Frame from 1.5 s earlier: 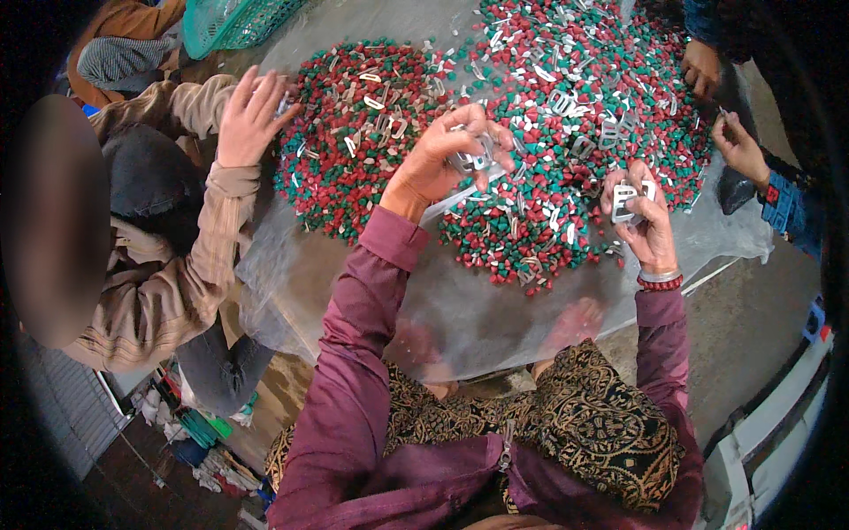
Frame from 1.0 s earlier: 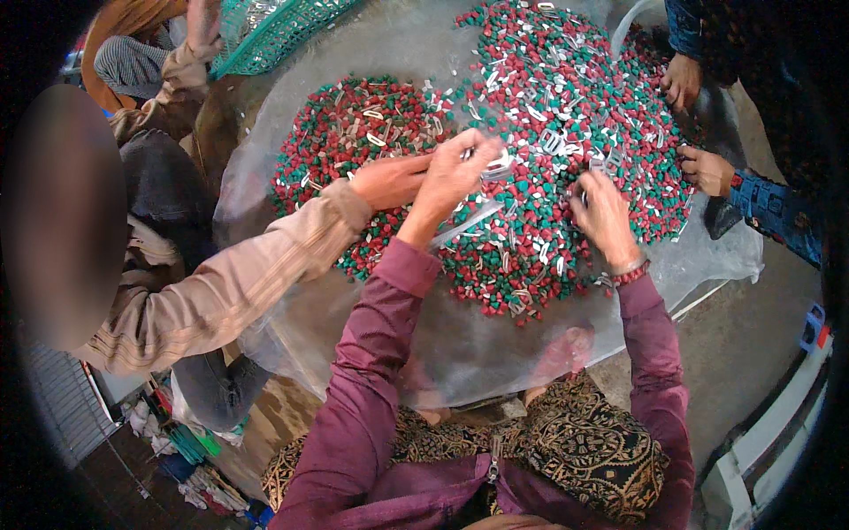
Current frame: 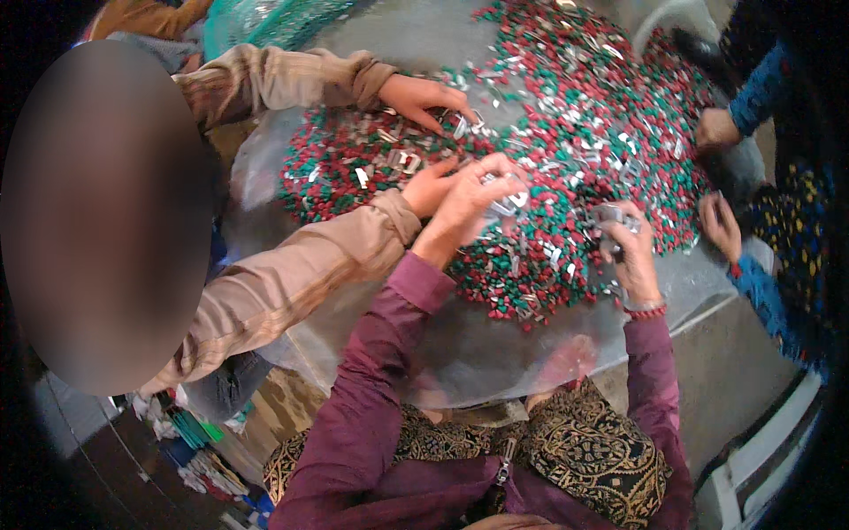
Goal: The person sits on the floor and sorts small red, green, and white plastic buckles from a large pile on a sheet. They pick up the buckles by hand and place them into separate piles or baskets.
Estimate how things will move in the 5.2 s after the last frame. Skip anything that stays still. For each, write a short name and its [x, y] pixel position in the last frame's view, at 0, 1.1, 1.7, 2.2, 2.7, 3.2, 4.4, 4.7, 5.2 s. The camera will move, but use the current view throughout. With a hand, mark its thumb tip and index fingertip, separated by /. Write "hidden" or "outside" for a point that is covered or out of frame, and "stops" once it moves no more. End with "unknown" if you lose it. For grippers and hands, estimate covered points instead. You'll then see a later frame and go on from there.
bunch of silver buckles: [505, 196] outside hidden hidden hidden hidden hidden hidden hidden
bunch of silver buckles: hidden hidden hidden hidden hidden hidden [506, 191] [512, 176] [523, 158]
bunch of silver buckles: hidden hidden hidden hidden hidden hidden [630, 233] [559, 222] [591, 237]
left hand: [519, 183]/[514, 184] outside [582, 338]/[582, 330] [529, 203]/[543, 198] [570, 162]/[589, 151] [508, 161]/[510, 148] [507, 186]/[507, 184] [529, 164]/[538, 152] [531, 171]/[513, 167]
right hand: [609, 224]/[608, 217] [661, 228]/[649, 196] [642, 238]/[668, 191] [579, 211]/[592, 189] [609, 220]/[633, 174] [600, 196]/[600, 185] [630, 217]/[629, 214] [560, 226]/[548, 197] [601, 222]/[580, 192]

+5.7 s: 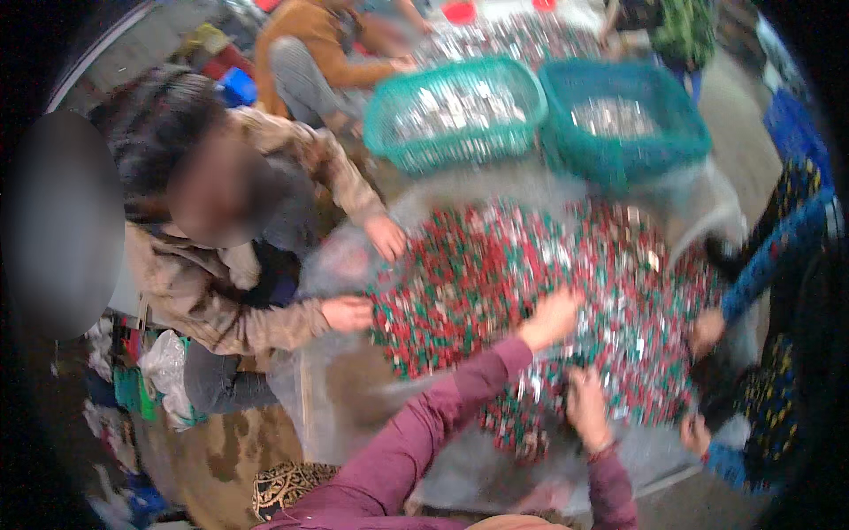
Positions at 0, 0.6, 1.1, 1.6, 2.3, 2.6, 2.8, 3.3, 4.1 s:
bunch of silver buckles: [567, 328] [572, 323] [554, 365] [555, 388] [530, 346] [529, 347] [526, 343] [521, 352] [541, 376]
left hand: [567, 316]/[574, 303] [562, 324]/[569, 326] [553, 336]/[554, 353] [554, 364]/[564, 369] [540, 359]/[547, 352] [523, 348]/[532, 336] [529, 346]/[530, 338] [524, 336]/[539, 321] [549, 362]/[553, 351]
right hand: [576, 390]/[570, 369] [565, 388]/[563, 377] [625, 374]/[625, 361] [629, 356]/[636, 342] [609, 376]/[618, 382] [648, 372]/[647, 359] [601, 351]/[607, 339] [614, 363]/[618, 353] [648, 347]/[650, 342]

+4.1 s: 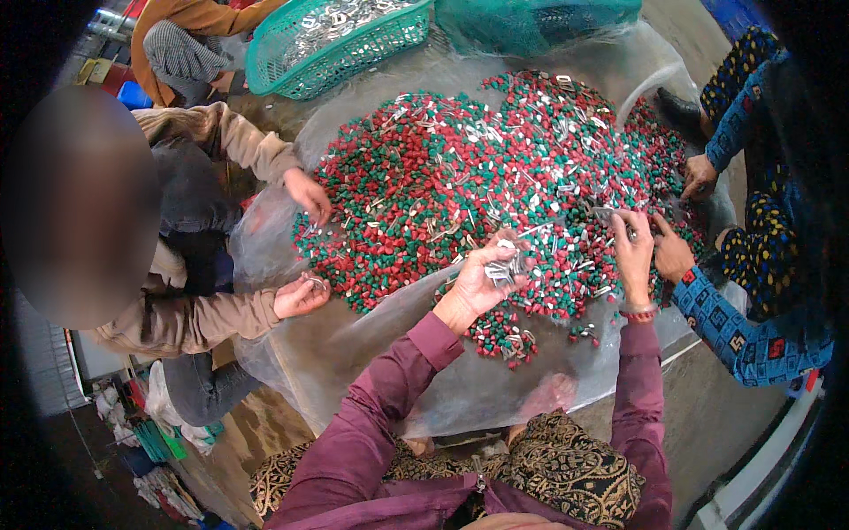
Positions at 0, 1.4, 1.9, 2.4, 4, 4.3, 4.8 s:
bunch of silver buckles: hidden hidden hidden hidden hidden [448, 155] [436, 173]
left hand: [508, 250]/[510, 236] [361, 347]/[368, 334] [337, 382]/[343, 374] [477, 335]/[494, 328] [466, 258]/[473, 247] [446, 132]/[461, 136] [490, 171]/[485, 157]
right hand: [617, 215]/[618, 210] [576, 90]/[567, 71] [564, 109]/[560, 91] [529, 166]/[527, 150] [572, 179]/[568, 161] [532, 206]/[540, 209] [561, 270]/[567, 263]

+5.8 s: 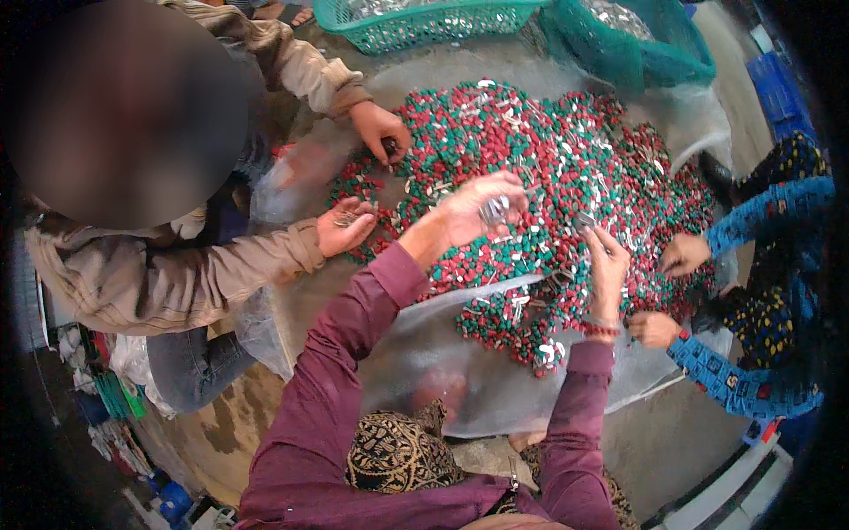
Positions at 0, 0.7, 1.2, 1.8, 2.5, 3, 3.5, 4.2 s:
bunch of silver buckles: [496, 209] [524, 234] hidden hidden hidden hidden hidden hidden
left hand: [518, 189]/[519, 189] [521, 193]/[548, 203] [557, 105]/[576, 109] [580, 278]/[603, 277] [574, 262]/[592, 244] [549, 283]/[554, 276] outside [493, 337]/[524, 338]
right hand: [587, 232]/[590, 225] [534, 238]/[551, 194] [658, 242]/[681, 208] [657, 380]/[658, 344] [590, 327]/[593, 316] [612, 266]/[634, 236] [573, 280]/[580, 259] [600, 286]/[600, 259]

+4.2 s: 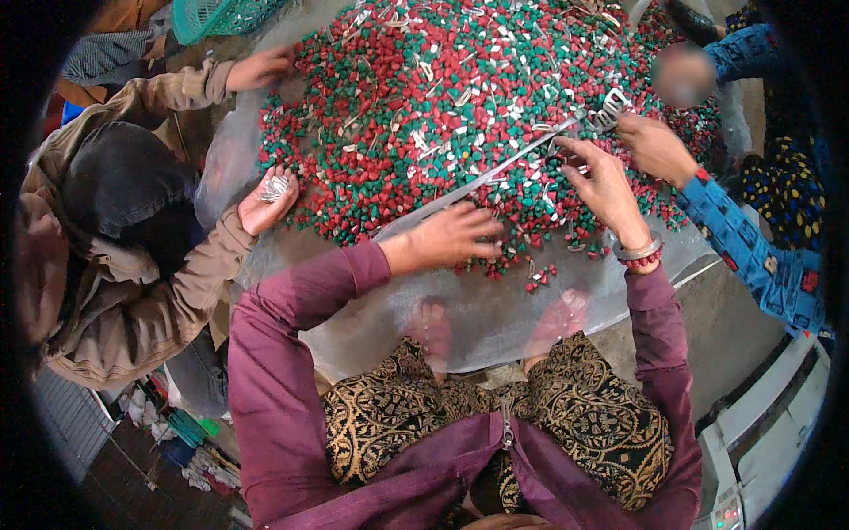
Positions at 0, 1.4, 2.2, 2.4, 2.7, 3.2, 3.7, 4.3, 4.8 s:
silver slotted buckle: hidden hidden [481, 227] [493, 225] [492, 203] hidden hidden hidden hidden
left hand: [467, 255]/[500, 249] [474, 248]/[476, 229] [475, 227]/[482, 224] [488, 244]/[484, 227] [497, 232]/[476, 211] outside [464, 249]/[473, 238] [452, 239]/[461, 229] [459, 221]/[465, 208]
right hand: [569, 171]/[560, 139] [549, 218]/[541, 206] [533, 189]/[531, 181] [529, 188]/[530, 168] [539, 182]/[536, 175] [540, 178]/[528, 174] [517, 205]/[523, 197] [512, 218]/[509, 211] [509, 217]/[509, 208]

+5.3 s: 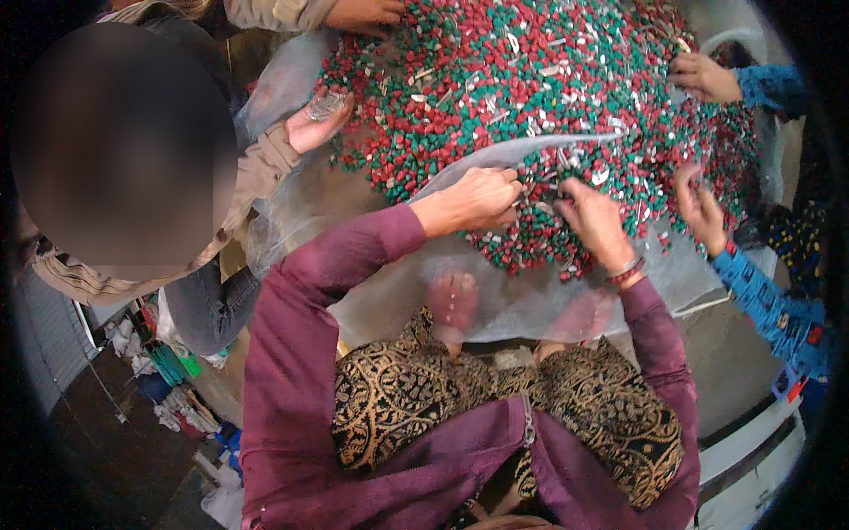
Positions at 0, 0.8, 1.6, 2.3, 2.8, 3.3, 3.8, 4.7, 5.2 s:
bunch of small metal pins: hidden [615, 209] [618, 217] [621, 225] [633, 222] [644, 220] [665, 202] [669, 246] [670, 271]
left hand: [510, 206]/[502, 197] [512, 222]/[508, 212] [524, 185]/[520, 180] [521, 189]/[518, 184] [551, 159]/[547, 177] [561, 163]/[552, 156] [599, 137]/[577, 164] [584, 167]/[573, 168] [570, 169]/[569, 162]
right hand: [561, 204]/[568, 194] [615, 200]/[615, 196] [571, 272]/[571, 267] [618, 220]/[616, 218] [558, 199]/[557, 189] [643, 204]/[630, 202] [667, 187]/[662, 196] [621, 253]/[630, 244] [683, 258]/[668, 268]

